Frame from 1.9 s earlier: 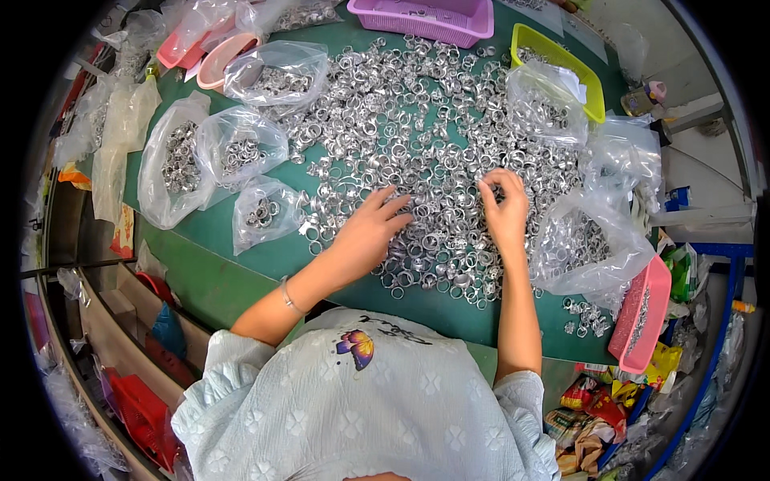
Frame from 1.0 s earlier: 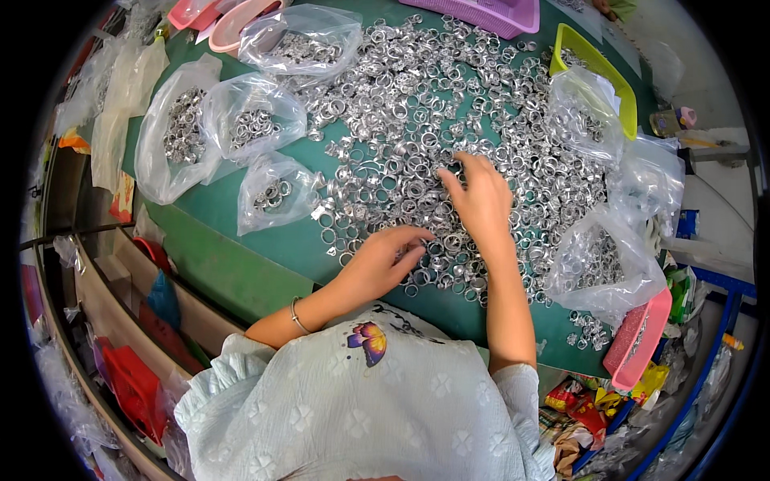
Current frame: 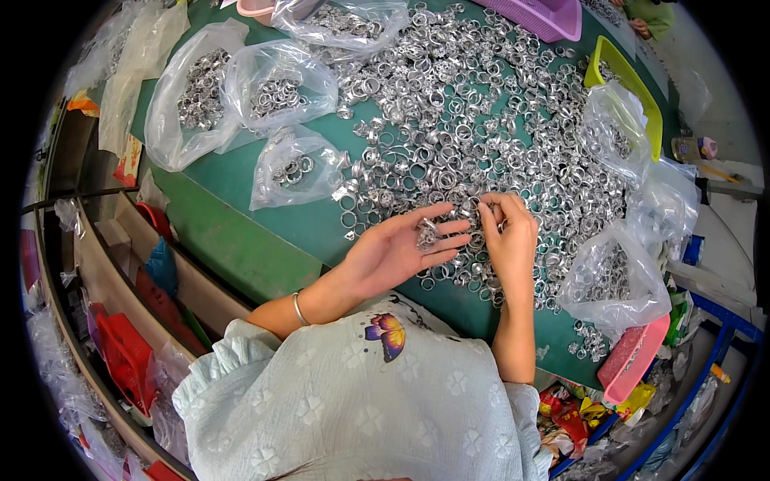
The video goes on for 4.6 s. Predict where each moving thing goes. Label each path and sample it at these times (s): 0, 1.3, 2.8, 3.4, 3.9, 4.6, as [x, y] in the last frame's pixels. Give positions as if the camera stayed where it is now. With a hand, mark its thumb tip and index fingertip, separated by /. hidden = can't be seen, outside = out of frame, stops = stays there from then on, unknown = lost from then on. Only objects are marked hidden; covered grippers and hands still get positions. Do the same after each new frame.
small bunch of silver rings: [427, 233] [421, 254] [421, 298] [443, 269] [464, 241] [433, 268]
left hand: [421, 210]/[453, 209] [423, 261]/[449, 208] [439, 287]/[454, 273] [416, 241]/[446, 226] [457, 217]/[481, 233] [456, 245]/[474, 248]
right hand: [483, 208]/[486, 201] [492, 247]/[479, 220] [505, 241]/[513, 242] [523, 231]/[523, 227] [465, 242]/[465, 234] [479, 185]/[490, 173]

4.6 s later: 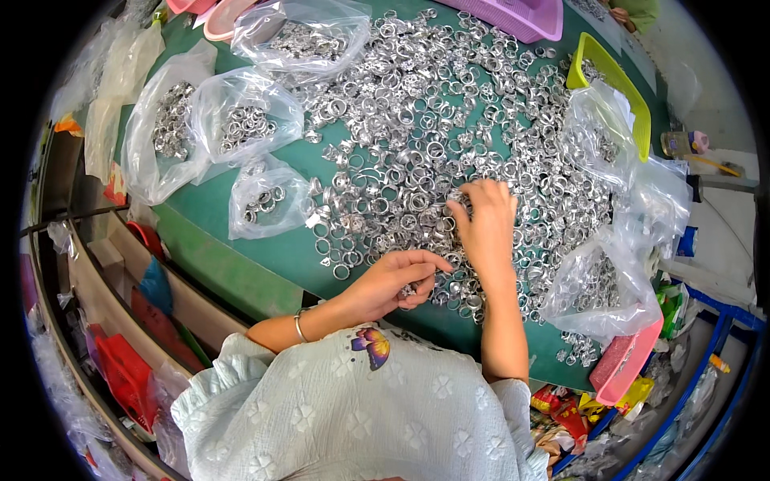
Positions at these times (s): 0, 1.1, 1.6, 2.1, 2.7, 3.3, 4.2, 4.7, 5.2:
small bunch of silver rings: [409, 290] [417, 271] [395, 281] [397, 280] [399, 272] [415, 240] hidden hidden hidden
bunch of ornate silver rings: hidden hidden hidden hidden [516, 188] [487, 230] [465, 248] [426, 266] [383, 285]
left hand: [431, 266]/[450, 267] [412, 249]/[435, 254] [413, 256]/[430, 263] [412, 260]/[430, 260] [412, 252]/[431, 252] [399, 237]/[433, 215] [289, 59]/[291, 24] [403, 282]/[424, 288] [394, 296]/[411, 264]
right hand: [453, 200]/[464, 187] [431, 276]/[429, 250] [455, 189]/[478, 163] [483, 149]/[489, 144] [529, 193]/[521, 169] [477, 237]/[471, 215] [463, 251]/[456, 232] [432, 266]/[440, 249] [415, 220]/[420, 208]

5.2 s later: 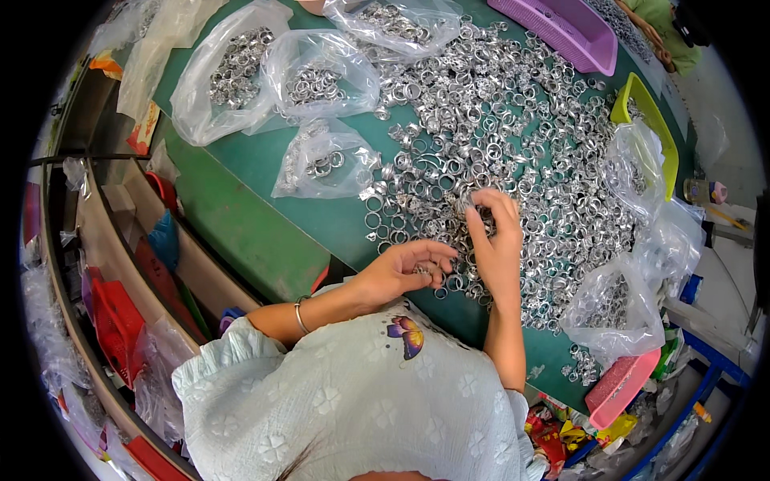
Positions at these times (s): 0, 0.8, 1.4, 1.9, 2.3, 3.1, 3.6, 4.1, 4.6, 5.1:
bunch of ornate silver rings: [423, 269] [407, 275] hidden hidden hidden [390, 290] [397, 283] [408, 295] [410, 292] [415, 295]
left hand: [433, 282]/[454, 254] [426, 249]/[446, 245] [410, 262]/[423, 262] [406, 258]/[418, 259] [413, 265]/[426, 258] [413, 258]/[422, 280] [416, 258]/[433, 258] [428, 283]/[435, 284] [431, 277]/[438, 281] [434, 279]/[447, 283]
right hand: [468, 212]/[474, 201] [441, 268]/[437, 249] [414, 211]/[425, 196] [453, 224]/[449, 210] [461, 245]/[461, 227] [440, 241]/[448, 226] [448, 256]/[461, 246] [464, 248]/[474, 224] [522, 255]/[530, 245] [514, 252]/[528, 238]

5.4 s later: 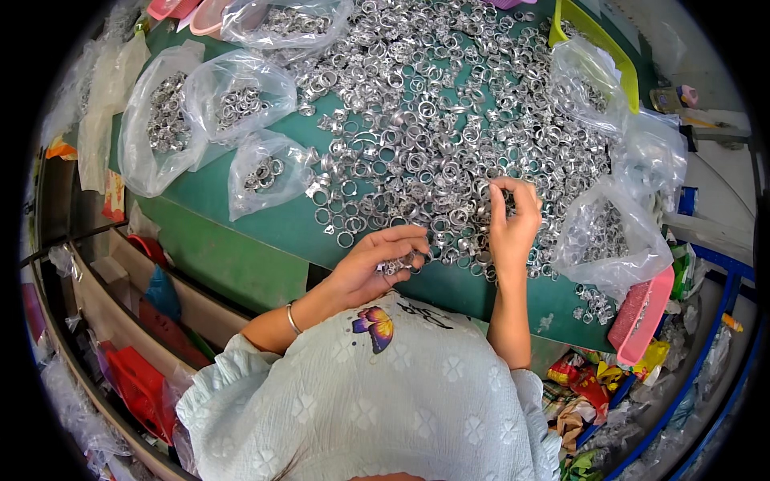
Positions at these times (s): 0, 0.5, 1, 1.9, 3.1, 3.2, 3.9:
bunch of ornate silver rings: [393, 265] [424, 259] [425, 246] [411, 267] [430, 287] stops
left hand: [408, 244]/[425, 233] [430, 225]/[457, 225] [430, 251]/[453, 213] [430, 243]/[444, 243] [452, 269]/[452, 276] [453, 270]/[452, 277] [447, 278]/[450, 280]
right hand: [493, 188]/[496, 184] [510, 213]/[512, 201] [465, 244]/[467, 215] [492, 233]/[505, 220] [487, 232]/[491, 223] [491, 231]/[495, 222] [552, 235]/[550, 226]

